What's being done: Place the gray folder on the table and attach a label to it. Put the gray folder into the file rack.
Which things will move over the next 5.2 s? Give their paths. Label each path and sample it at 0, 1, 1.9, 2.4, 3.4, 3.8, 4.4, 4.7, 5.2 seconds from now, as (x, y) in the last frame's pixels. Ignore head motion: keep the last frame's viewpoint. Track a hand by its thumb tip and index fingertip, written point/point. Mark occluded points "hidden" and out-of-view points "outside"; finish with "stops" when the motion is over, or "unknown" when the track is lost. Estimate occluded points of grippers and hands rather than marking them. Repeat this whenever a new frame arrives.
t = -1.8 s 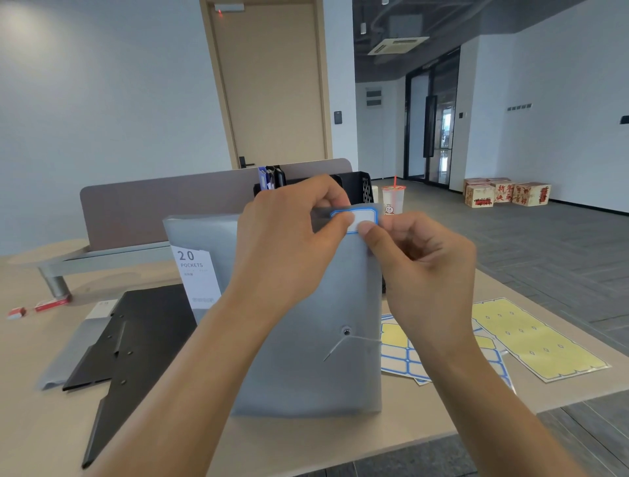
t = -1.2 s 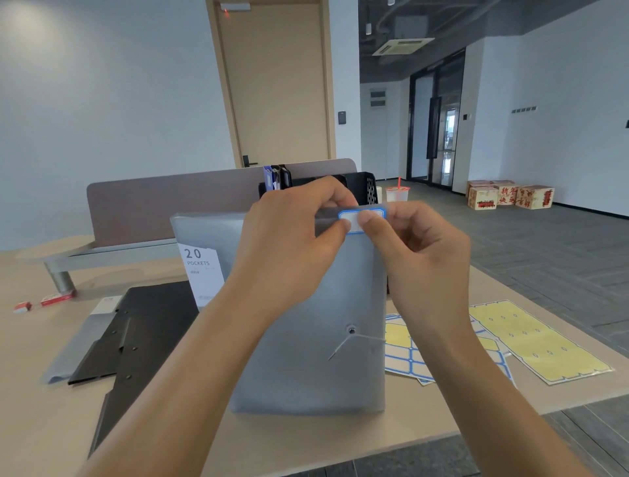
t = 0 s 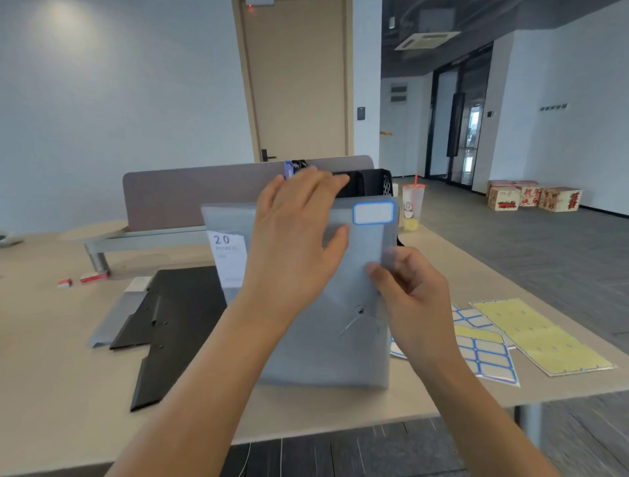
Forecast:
gray translucent folder: (313, 297) (323, 286) (386, 191) (347, 179) (317, 192) (319, 205) (317, 206) (320, 216) (320, 216)
black folder: (192, 329) (192, 329) (192, 329) (192, 329) (192, 329) (192, 329) (192, 329) (203, 335) (202, 354)
white label with blue border: (374, 212) (387, 205) (422, 113) (366, 117) (311, 155) hidden hidden hidden hidden
left hand: (340, 225)/(339, 181) (286, 320)/(247, 282) (342, 254)/(321, 236) (321, 271)/(310, 245) (317, 291)/(311, 257) (317, 290)/(310, 257) (312, 293)/(307, 265) (261, 315)/(249, 295) (210, 390)/(197, 364)
right hand: (374, 268)/(372, 259) (374, 328)/(369, 312) (424, 236)/(415, 225) (373, 213)/(373, 204) (323, 226)/(319, 217) (319, 246)/(318, 234) (324, 251)/(319, 235) (293, 278)/(293, 266) (241, 379)/(252, 351)

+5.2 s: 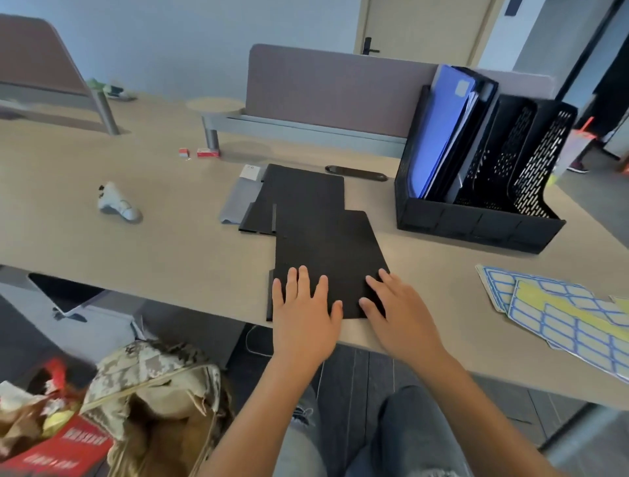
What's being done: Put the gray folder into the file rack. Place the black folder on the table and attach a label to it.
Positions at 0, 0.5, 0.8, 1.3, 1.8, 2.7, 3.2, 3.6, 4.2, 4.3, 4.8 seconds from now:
black folder: (324, 261) (385, 300) (407, 306) (412, 316) stops
partly used sheet of blue-bordered labels: (570, 325) (570, 325) (570, 325) (570, 325) (588, 331) (595, 329) (579, 351) (577, 355) (570, 338) (571, 339) (568, 343)
left hand: (339, 297)/(324, 269) (406, 361)/(381, 329) (428, 364)/(404, 329) (545, 328)/(513, 310) (534, 305)/(517, 299) (532, 306)/(537, 295) (533, 310)/(548, 299) (534, 313)/(545, 307) (541, 331)/(556, 319) (541, 331)/(558, 320) (537, 334)/(560, 327)
right hand: (364, 295)/(370, 272) (434, 365)/(441, 332) (465, 379)/(466, 345) (575, 359)/(573, 344) (572, 357)/(575, 342) (559, 333)/(575, 303) (559, 315)/(568, 287) (558, 320)/(565, 311) (559, 326)/(560, 319) (560, 326)/(560, 318) (562, 331)/(562, 328)

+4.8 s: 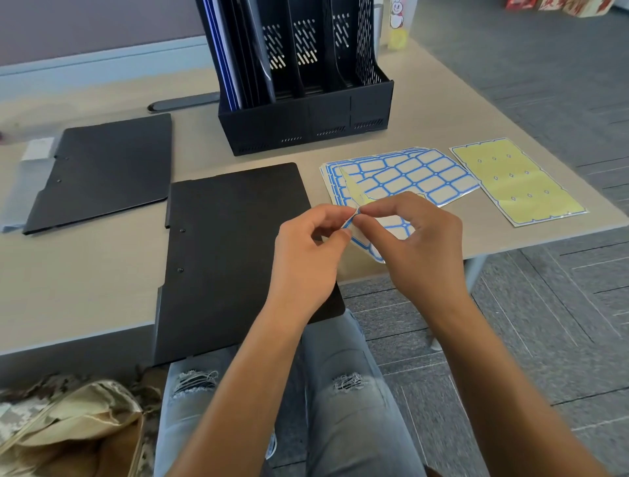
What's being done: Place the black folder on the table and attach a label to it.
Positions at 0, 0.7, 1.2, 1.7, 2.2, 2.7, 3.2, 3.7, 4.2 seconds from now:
black folder: (242, 256) (242, 256) (242, 256) (242, 256) (242, 256) (242, 256) (242, 256) (232, 255) (240, 238)
partly used sheet of blue-bordered labels: (381, 224) (381, 226) (387, 224) (406, 192) (416, 201) stops
white label with blue border: hidden (356, 215) (360, 214) (430, 177) (405, 169) (236, 206) (159, 255) (237, 241) (236, 250)
left hand: (344, 230)/(359, 215) (340, 228)/(355, 215) (348, 217)/(351, 211) (358, 183)/(361, 180) (372, 183)/(379, 177) (220, 206)/(246, 209) (135, 259)/(155, 251) (165, 246)/(146, 244) (175, 242)/(146, 223)
right hand: (364, 217)/(363, 213) (367, 214)/(364, 214) (365, 213)/(364, 216) (446, 182)/(438, 186) (417, 172)/(416, 176) (255, 223)/(243, 215) (178, 244)/(179, 242) (248, 233)/(251, 235) (251, 243)/(251, 245)

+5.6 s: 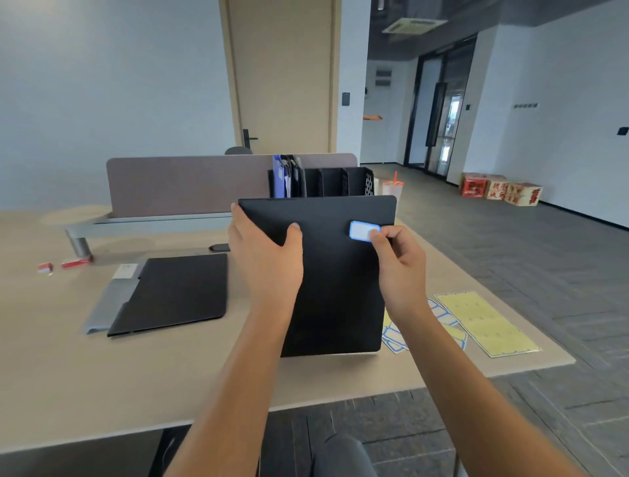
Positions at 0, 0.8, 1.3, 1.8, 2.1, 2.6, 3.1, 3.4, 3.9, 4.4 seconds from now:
black folder: (322, 275) (321, 288) (321, 286) (312, 267) (303, 269) stops
white label with blue border: (365, 231) (375, 245) (376, 227) (357, 209) (351, 208) (346, 206) stops
left hand: (294, 222)/(237, 203) (343, 217)/(357, 199) (348, 209)/(367, 192) (333, 201)/(346, 185) (324, 205)/(337, 191) stops
right hand: (376, 232)/(373, 238) (386, 240)/(384, 250) (388, 225)/(386, 234) (368, 206)/(366, 214) (361, 207)/(359, 215) (357, 205)/(354, 214) stops

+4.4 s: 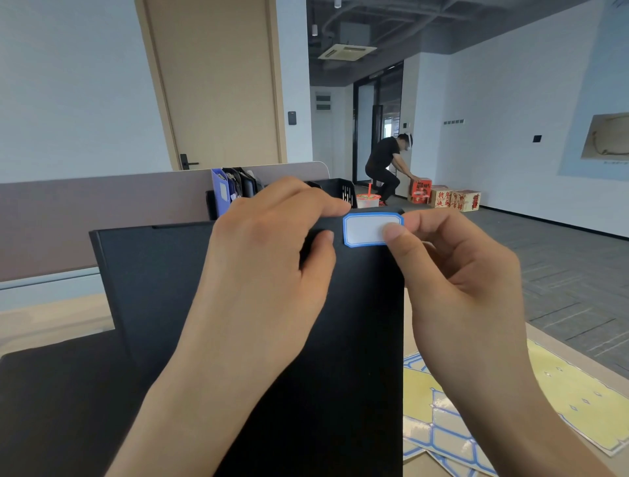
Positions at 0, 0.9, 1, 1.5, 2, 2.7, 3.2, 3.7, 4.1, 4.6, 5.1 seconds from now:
black folder: (280, 366) (277, 368) (277, 368) (277, 366) (281, 364) (270, 359) (273, 361) (277, 361) (283, 373) (279, 371) (290, 356)
left hand: (321, 231)/(347, 206) (340, 235)/(340, 211) (340, 235)/(339, 211) (341, 234)/(341, 212) (340, 234)/(357, 221) (351, 227)/(351, 204) (360, 224)/(353, 210) (354, 228)/(354, 213) (321, 255)/(309, 188) (198, 368)/(107, 308) (243, 412)/(152, 352)
right hand: (392, 227)/(387, 242) (393, 225)/(392, 242) (394, 228)/(394, 241) (393, 228)/(419, 220) (403, 220)/(410, 208) (389, 225)/(390, 222) (396, 232)/(400, 224) (398, 256)/(399, 251) (368, 325)/(364, 301) (368, 345)/(365, 329) (372, 407)/(366, 395)

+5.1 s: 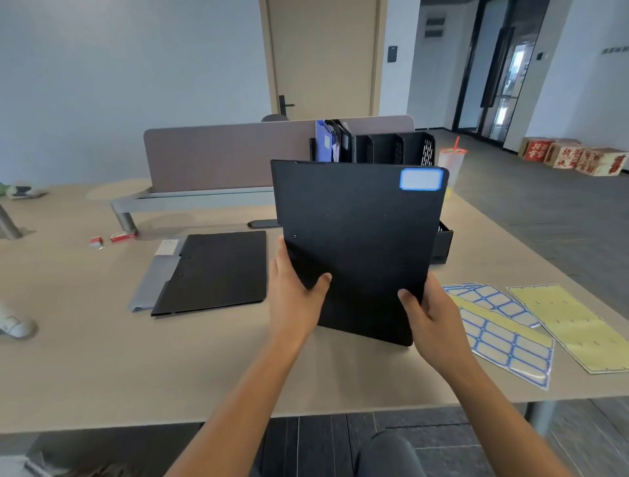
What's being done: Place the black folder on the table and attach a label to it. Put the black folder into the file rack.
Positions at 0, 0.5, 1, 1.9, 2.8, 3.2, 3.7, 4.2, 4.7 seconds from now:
black folder: (359, 249) (453, 207) (413, 169) (375, 153) (359, 163) (359, 171) (354, 176) stops
white label with blue border: (421, 179) (527, 110) (446, 76) (389, 78) (361, 121) (358, 139) hidden hidden hidden
left hand: (329, 273)/(286, 233) (396, 240)/(368, 208) (368, 257)/(352, 226) (351, 268)/(346, 237) (350, 266)/(345, 236) (349, 266)/(342, 237) (341, 268)/(333, 239) (207, 312)/(194, 292) (200, 325)/(190, 311)
right hand: (404, 288)/(401, 280) (493, 260)/(496, 273) (451, 202)/(449, 199) (396, 179)/(400, 168) (357, 208)/(360, 192) (354, 221)/(356, 208) (349, 225)/(354, 206) (248, 290)/(251, 272) (239, 322)/(247, 299)

